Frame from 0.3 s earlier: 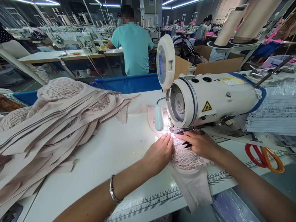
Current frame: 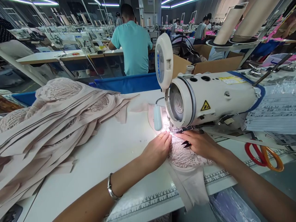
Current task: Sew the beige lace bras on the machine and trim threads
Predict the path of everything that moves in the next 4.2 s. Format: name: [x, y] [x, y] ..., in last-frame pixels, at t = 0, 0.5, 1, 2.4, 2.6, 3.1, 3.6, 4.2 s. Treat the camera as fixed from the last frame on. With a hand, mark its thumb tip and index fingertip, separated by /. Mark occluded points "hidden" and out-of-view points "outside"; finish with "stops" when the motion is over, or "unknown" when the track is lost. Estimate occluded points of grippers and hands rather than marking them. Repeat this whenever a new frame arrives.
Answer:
beige lace bra: [179, 153] [171, 155] [172, 160] [154, 149] [152, 147] [150, 139] [149, 136] [149, 135]
black thread snips: [187, 144] [185, 146] [186, 147] [188, 151] [188, 150] [187, 150] [187, 150] [190, 151]
left hand: [168, 144]/[173, 138] [164, 140]/[170, 139] [175, 151]/[177, 150] [169, 143]/[170, 145] [170, 145]/[168, 145] [167, 143]/[170, 143] [171, 146]/[171, 148] [167, 146]/[176, 142]
right hand: [192, 142]/[174, 136] [188, 142]/[175, 137] [188, 144]/[175, 137] [188, 141]/[175, 143] [189, 141]/[174, 141] [190, 142]/[175, 140] [189, 141]/[176, 142] [188, 141]/[178, 146]

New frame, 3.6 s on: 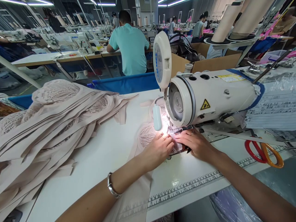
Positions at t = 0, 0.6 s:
left hand: [171, 145]/[171, 147] [167, 145]/[176, 141]

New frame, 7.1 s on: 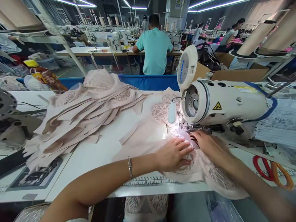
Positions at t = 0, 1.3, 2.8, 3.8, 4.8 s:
beige lace bra: [194, 163] [190, 162] [187, 156] [185, 154] [184, 150]
black thread snips: [194, 139] [184, 144] [183, 140] [193, 149] [191, 145]
left hand: [190, 160]/[192, 149] [183, 151]/[182, 136] [175, 141]/[177, 145] [182, 149]/[179, 147] [181, 147]/[177, 140]
right hand: [199, 138]/[196, 140] [191, 144]/[181, 134] [190, 138]/[182, 137] [197, 150]/[183, 135] [194, 143]/[181, 135]

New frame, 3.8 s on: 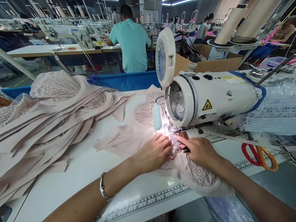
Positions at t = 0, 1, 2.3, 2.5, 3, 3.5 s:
beige lace bra: [146, 111] [146, 111] [146, 111] [146, 111] [146, 111] [139, 111]
beige lace bra: [178, 160] [177, 156] [178, 152] [177, 150] [174, 147] [173, 160]
black thread snips: [186, 150] [184, 145] [190, 149] [187, 146] [185, 141] [188, 174]
left hand: [174, 155]/[171, 151] [173, 153]/[168, 143] [173, 152]/[172, 141] [172, 149]/[170, 139] [163, 136]/[164, 133] [135, 95]/[133, 98]
right hand: [190, 149]/[173, 136] [186, 142]/[172, 137] [193, 141]/[177, 142] [191, 140]/[175, 140] [188, 138]/[175, 135] [187, 166]/[177, 165]

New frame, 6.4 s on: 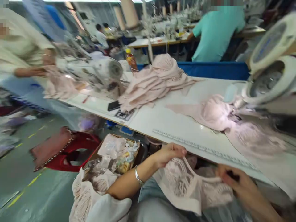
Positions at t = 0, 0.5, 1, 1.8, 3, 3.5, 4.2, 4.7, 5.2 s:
beige lace bra: [194, 186] [198, 192] [200, 192] [225, 202] [234, 197] [253, 218] [217, 182] [214, 179] [217, 190]
black thread snips: hidden [235, 174] [238, 177] [250, 206] [257, 216] [257, 205] outside [274, 212] [266, 210]
left hand: [188, 156]/[180, 159] [190, 153]/[178, 158] [191, 154]/[177, 158] [228, 201]/[227, 187] unknown

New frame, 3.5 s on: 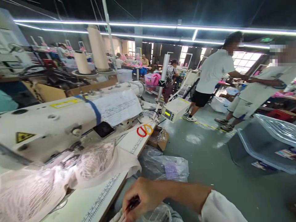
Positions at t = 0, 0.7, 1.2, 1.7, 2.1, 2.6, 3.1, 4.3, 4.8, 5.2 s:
beige lace bra: [139, 216] outside outside outside outside outside outside outside outside outside
black thread snips: [133, 203] [137, 201] [132, 200] outside [128, 218] [123, 214] [123, 219] outside outside hidden
right hand: outside/[127, 217] [125, 216]/[133, 213] [116, 218]/[123, 214] outside outside outside outside outside outside unknown

